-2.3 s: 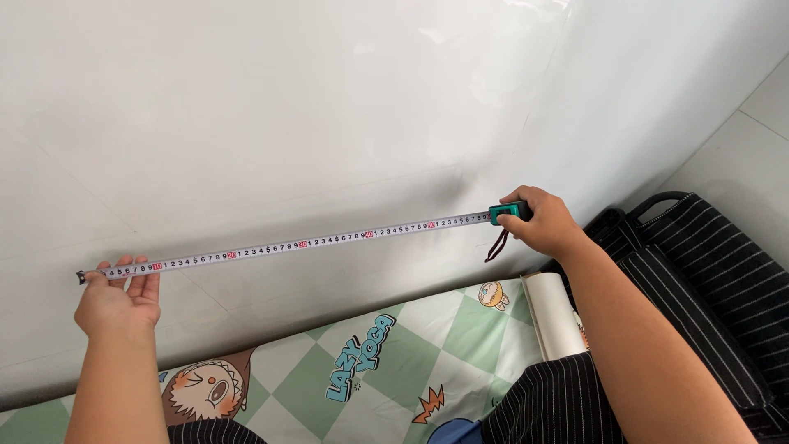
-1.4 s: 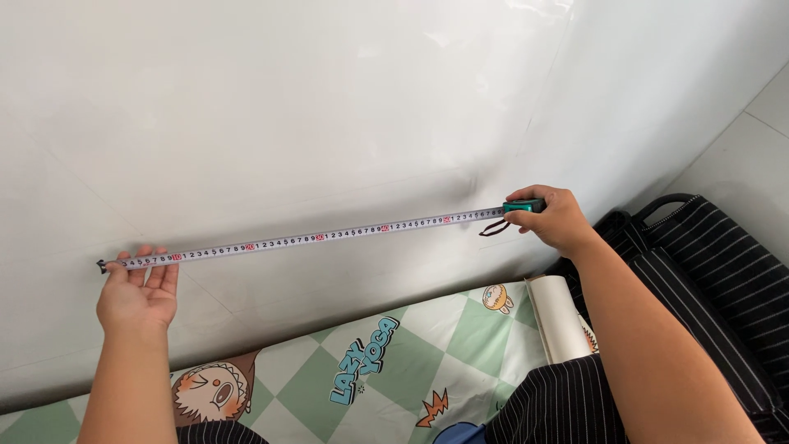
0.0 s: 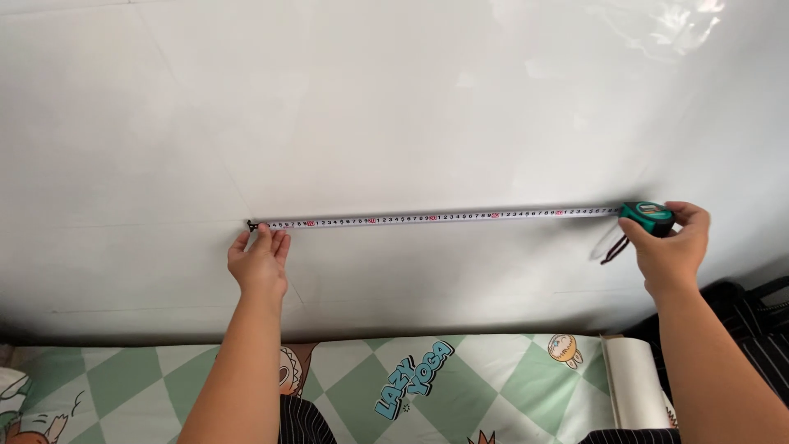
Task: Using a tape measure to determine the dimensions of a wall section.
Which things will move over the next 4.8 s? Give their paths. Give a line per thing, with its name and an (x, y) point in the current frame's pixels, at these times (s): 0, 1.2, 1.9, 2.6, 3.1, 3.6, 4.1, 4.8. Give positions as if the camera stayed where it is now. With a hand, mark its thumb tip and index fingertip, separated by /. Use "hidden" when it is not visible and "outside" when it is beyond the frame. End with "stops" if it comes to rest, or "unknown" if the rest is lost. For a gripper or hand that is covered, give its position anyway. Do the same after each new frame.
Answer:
green and black tape measure: (647, 218) (658, 205) (656, 208) (657, 210) (650, 209) stops
left hand: (261, 228)/(248, 233) (247, 224)/(240, 226) (244, 225)/(238, 223) (248, 225)/(239, 223) (244, 225)/(241, 224) (239, 225)/(236, 225) stops
right hand: (628, 223)/(671, 205) (636, 214)/(685, 197) (629, 216)/(682, 207) (630, 216)/(679, 204) (619, 213)/(674, 199) (626, 208)/(670, 201) (627, 207)/(670, 201) (633, 218)/(665, 197)

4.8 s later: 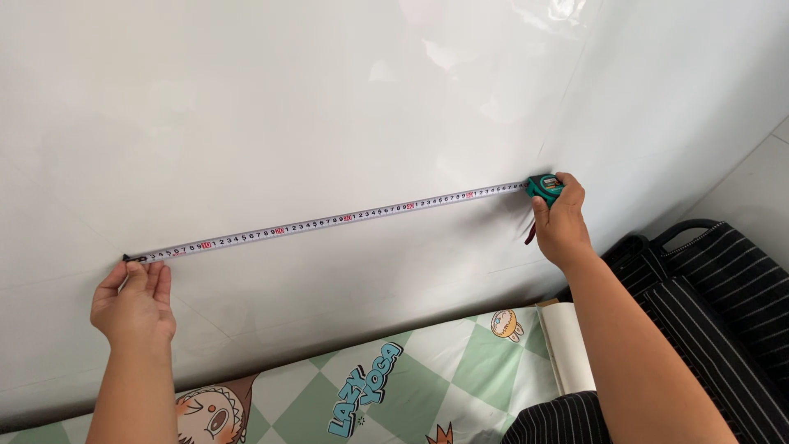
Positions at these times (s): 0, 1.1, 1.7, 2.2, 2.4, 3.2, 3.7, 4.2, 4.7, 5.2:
green and black tape measure: (546, 187) (549, 192) (559, 218) (591, 259) (573, 279) (542, 282) (537, 289) (532, 286) (536, 277) (539, 291)
left hand: (133, 266)/(124, 266) (133, 270)/(126, 269) (130, 265)/(126, 265) (147, 265)/(141, 252) (160, 283)/(163, 274) (136, 313)/(148, 309) (123, 297)/(129, 288) (115, 299)/(117, 285) (112, 298)/(111, 283) (121, 297)/(119, 283)
right hand: (539, 199)/(563, 176) (539, 203)/(564, 182) (550, 222)/(563, 213) (581, 264)/(581, 258) (566, 293)/(572, 283) (532, 293)/(534, 300) (536, 286)/(527, 295) (534, 291)/(522, 286) (531, 284)/(529, 285) (520, 280)/(525, 290)

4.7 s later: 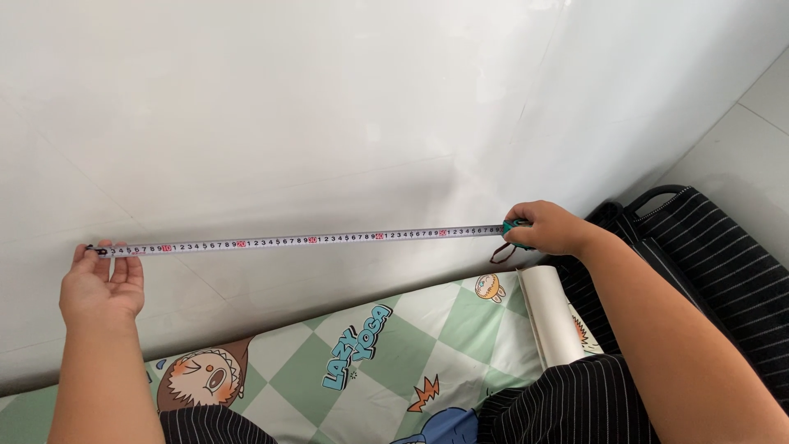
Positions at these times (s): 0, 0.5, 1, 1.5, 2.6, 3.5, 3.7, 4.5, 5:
left hand: (87, 261)/(84, 246) (96, 260)/(93, 246) (97, 252)/(115, 245) (66, 272)/(78, 261) (59, 257)/(79, 248) (79, 265)/(92, 256) (73, 267)/(87, 256) (85, 270)/(93, 261) (60, 266)/(98, 255)
right hand: (512, 237)/(510, 239) (501, 234)/(506, 244) (517, 240)/(518, 240) (525, 255)/(517, 230) (513, 258)/(506, 247) (512, 254)/(502, 247) (513, 255)/(503, 248) (512, 253)/(503, 248) (511, 260)/(500, 246)

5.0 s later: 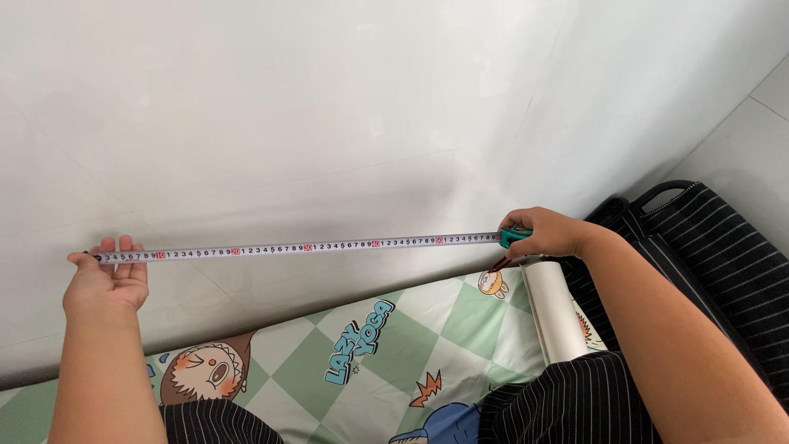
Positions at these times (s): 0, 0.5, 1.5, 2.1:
left hand: (63, 256)/(101, 246) (57, 258)/(89, 249) (49, 260)/(84, 250) (44, 261)/(79, 250)

